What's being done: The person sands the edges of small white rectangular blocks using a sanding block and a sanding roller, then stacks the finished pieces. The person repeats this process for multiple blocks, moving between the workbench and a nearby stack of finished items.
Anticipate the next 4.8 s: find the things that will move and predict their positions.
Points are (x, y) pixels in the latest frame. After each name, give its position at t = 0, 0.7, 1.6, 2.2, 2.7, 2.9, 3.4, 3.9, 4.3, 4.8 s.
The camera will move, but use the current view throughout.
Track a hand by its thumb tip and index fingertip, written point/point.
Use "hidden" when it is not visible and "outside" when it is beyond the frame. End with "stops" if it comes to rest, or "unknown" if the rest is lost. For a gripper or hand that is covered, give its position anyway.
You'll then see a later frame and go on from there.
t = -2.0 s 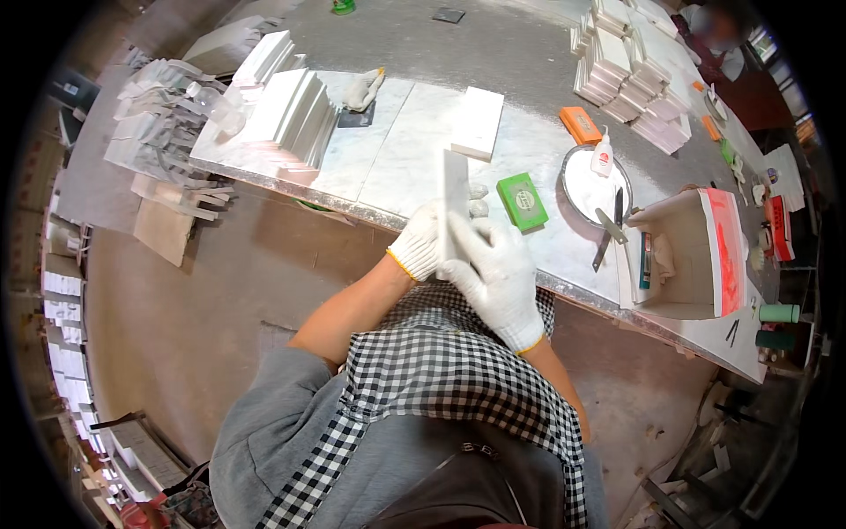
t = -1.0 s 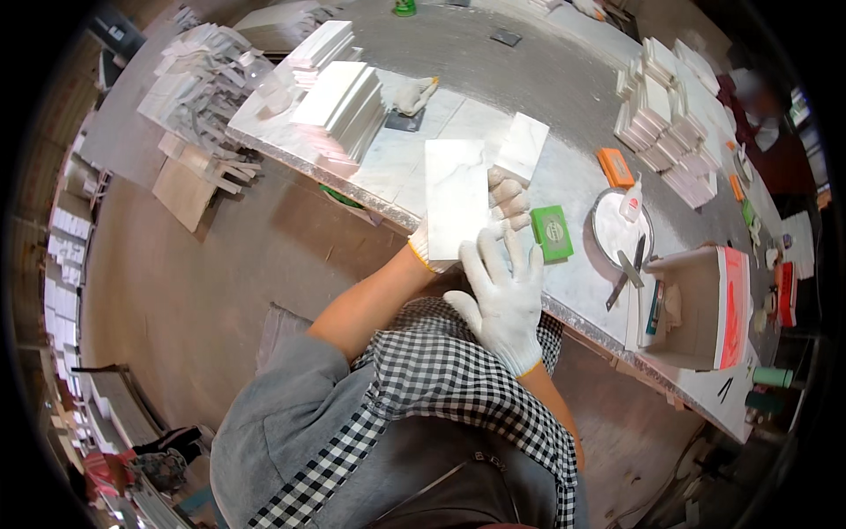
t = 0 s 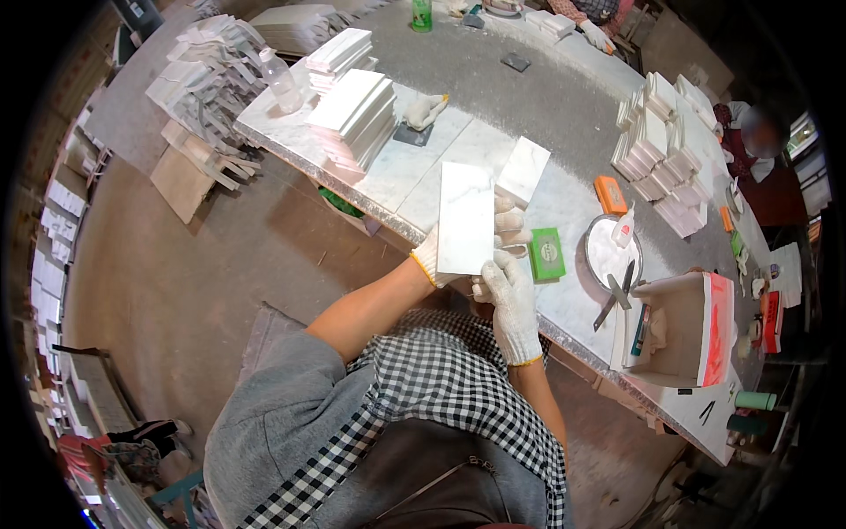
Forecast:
white marble tile: (467, 218) (524, 234) (513, 235) (489, 239) (494, 248) (502, 248) (522, 240) (537, 218) (486, 217) (481, 212)
left hand: (488, 200)/(503, 210) (519, 243)/(523, 231) (496, 194)/(508, 205) (484, 193)/(491, 208) (484, 198)/(496, 207) (504, 235)/(504, 231) (506, 285)/(508, 269) (515, 243)/(502, 200) (446, 177)/(508, 192) (439, 177)/(501, 186)
right hand: (491, 260)/(480, 257) (514, 268)/(499, 274) (505, 268)/(480, 273) (493, 256)/(492, 245) (518, 254)/(506, 268) (524, 259)/(511, 270) (536, 254)/(523, 252) (546, 234)/(542, 234) (471, 264)/(478, 240) (464, 269)/(485, 226)

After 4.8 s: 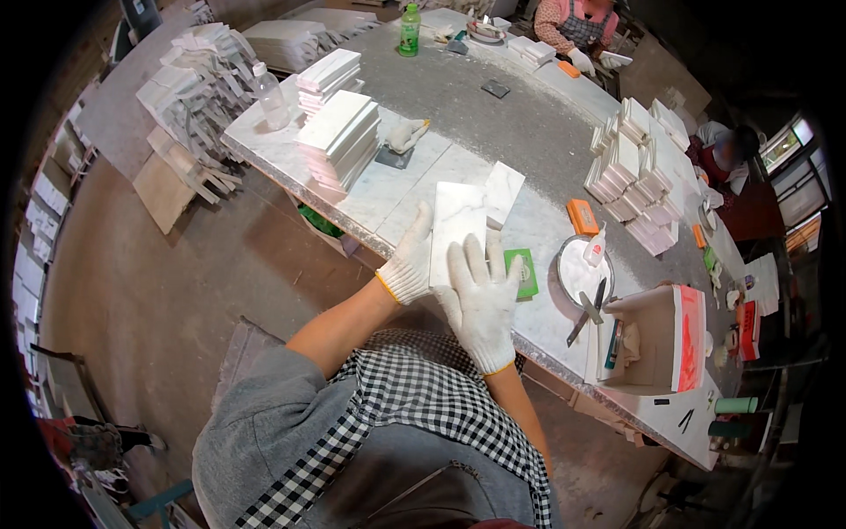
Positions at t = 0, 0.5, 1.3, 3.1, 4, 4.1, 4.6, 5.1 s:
white marble tile: (459, 233) (454, 229) (450, 235) (362, 155) (388, 159) (393, 161) (402, 160) (417, 171)
left hand: (419, 199)/(478, 208) (417, 197)/(471, 206) (433, 216)/(457, 232) (315, 136)/(394, 126) (333, 141)/(406, 124) (338, 142)/(411, 125) (351, 145)/(422, 127) (370, 151)/(432, 139)
right hand: (441, 286)/(462, 246) (473, 280)/(490, 255) (450, 281)/(458, 256) (456, 299)/(462, 282) (453, 300)/(461, 292) (454, 299)/(462, 290) (456, 303)/(462, 282) (454, 302)/(461, 281)

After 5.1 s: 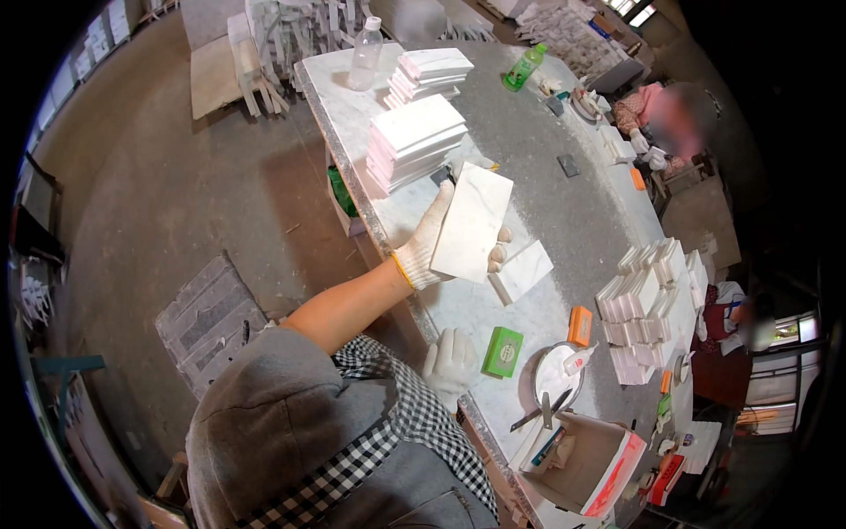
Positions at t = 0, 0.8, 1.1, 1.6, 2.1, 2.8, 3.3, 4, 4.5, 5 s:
white marble tile: (472, 222) (473, 225) (475, 225) (472, 231) (472, 233) (481, 238) (472, 246) (471, 269) (461, 330) (455, 319)
left hand: (439, 177)/(502, 200) (438, 179)/(502, 203) (443, 180)/(502, 204) (444, 182)/(503, 210) (446, 184)/(503, 216) (458, 184)/(508, 215) (466, 196)/(508, 251) (467, 235)/(486, 241) (478, 282)/(494, 282) (471, 275)/(495, 265)
right hand: (434, 346)/(450, 331) (434, 345)/(449, 332) (434, 345)/(450, 332) (433, 345)/(448, 331) (433, 345)/(449, 329) (432, 346)/(448, 330) (435, 347)/(446, 330) (455, 288)/(493, 260) (488, 278)/(529, 257) (475, 265)/(524, 244)

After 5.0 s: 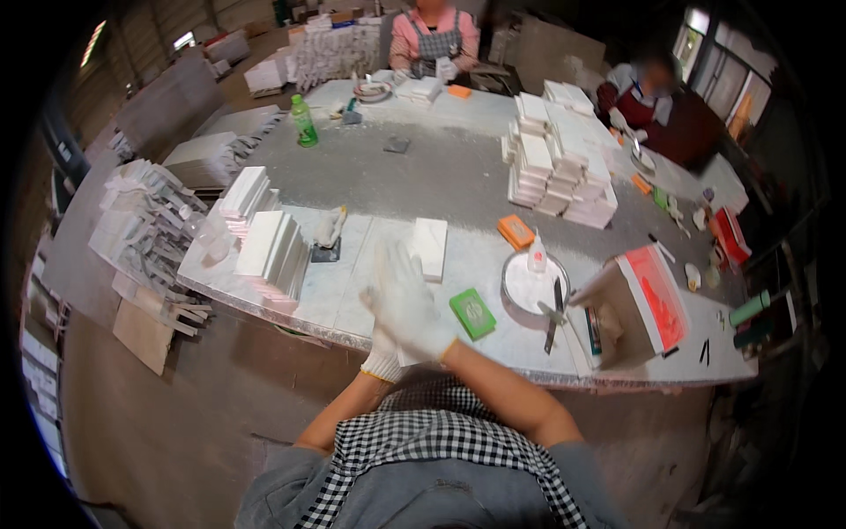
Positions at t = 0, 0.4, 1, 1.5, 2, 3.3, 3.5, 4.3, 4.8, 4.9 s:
white marble tile: (407, 331) (404, 328) (398, 325) (407, 321) (418, 298) (421, 300) (421, 297) (420, 298) (424, 305) (429, 304)
orange sanding block: (516, 231) (516, 231) (516, 231) (516, 231) hidden (407, 277) (410, 280) (411, 253) (397, 276) (398, 257)
left hand: (381, 294)/(397, 270) (357, 303)/(368, 273) (373, 294)/(399, 273) (380, 288)/(434, 302) (395, 270)/(439, 275) (400, 268)/(432, 264) (402, 271)/(432, 266) (402, 271)/(418, 262) (435, 287)/(439, 278) (411, 273)/(431, 267)
right hand: (364, 290)/(382, 242) (346, 326)/(363, 271) (360, 303)/(374, 255) (439, 260)/(450, 244) (506, 229)/(513, 214) (412, 290)/(410, 257) (414, 296)/(416, 266) (412, 260)/(415, 239) (403, 288)/(403, 265) (402, 262)/(403, 242)

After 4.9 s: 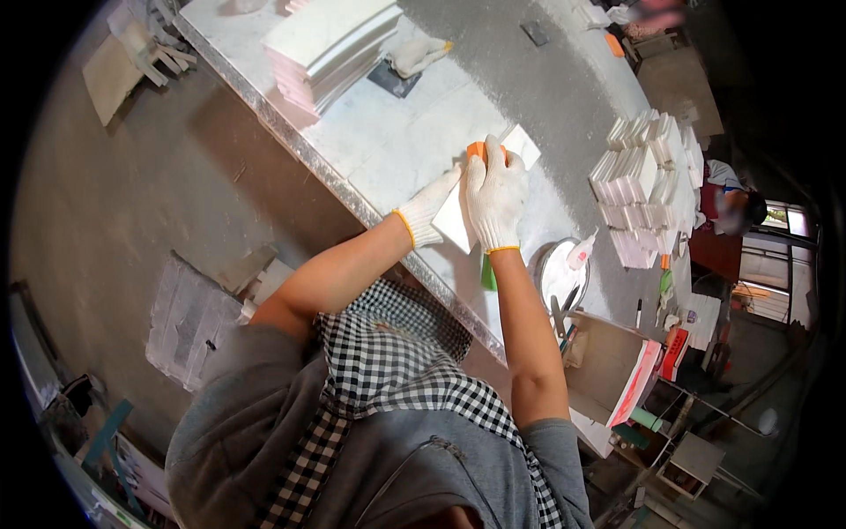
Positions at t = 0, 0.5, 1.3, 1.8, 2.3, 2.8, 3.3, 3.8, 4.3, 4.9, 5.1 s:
white marble tile: (459, 212) (460, 210) (463, 187) (463, 179) (467, 179) (466, 183) (467, 193) (463, 177) (461, 181) (446, 168) (465, 213)
orange sanding block: (484, 155) (491, 154) (460, 197) (458, 194) (458, 198) (458, 205) (539, 189) (453, 198) (463, 167) (411, 203) (488, 147)
left hand: (466, 168)/(488, 177) (466, 162)/(493, 173) (462, 168)/(484, 176) (455, 161)/(483, 174) (461, 164)/(482, 172) (462, 159)/(489, 174) (461, 151)/(501, 178) (452, 150)/(490, 170) (457, 158)/(493, 166) (436, 149)/(465, 173) (463, 162)/(498, 175)
right hand: (477, 159)/(492, 137) (485, 162)/(500, 141) (455, 206)/(476, 180) (449, 206)/(467, 178) (451, 204)/(468, 177) (449, 215)/(469, 185) (543, 187)/(561, 180) (448, 209)/(474, 174) (448, 181)/(469, 146) (409, 217)/(435, 178) (483, 158)/(512, 134)

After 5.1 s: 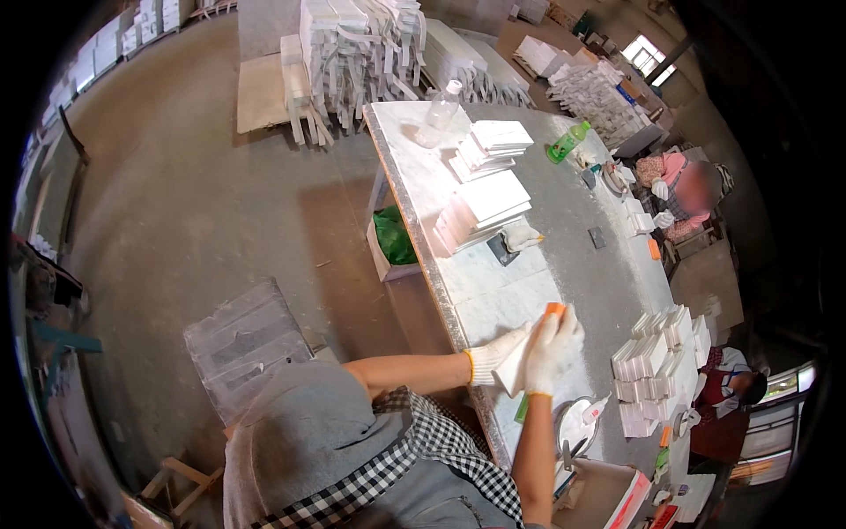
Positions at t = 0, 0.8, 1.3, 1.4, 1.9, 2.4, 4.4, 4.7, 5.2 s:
white marble tile: (521, 360) (507, 332) (516, 350) (514, 345) (456, 187) (407, 126) (403, 133) stops
white marble tile: (559, 329) (559, 329) (559, 329) (559, 329) (559, 329) (559, 329) (545, 328) (538, 350) (526, 381)
orange sanding block: (555, 312) (490, 344) (570, 342) (573, 347) (571, 361) (578, 370) stops
green sanding block: (522, 409) (522, 409) (522, 409) (522, 409) (522, 409) (537, 398) (545, 416) stops
left hand: (531, 323)/(551, 337) (510, 314)/(534, 335) (506, 307)/(535, 348) (506, 298)/(536, 343) (417, 144)/(464, 170) (417, 141)/(390, 137) (531, 330)/(529, 345) (525, 326)/(528, 336) (524, 352)/(524, 361)
right hand: (551, 318)/(571, 307) (486, 353)/(511, 335) (581, 338)/(595, 336) (582, 345)/(598, 344) (568, 353)/(588, 343) (530, 400)/(541, 388) (537, 340)/(575, 341) (512, 360)/(557, 359) (511, 393)/(530, 384)

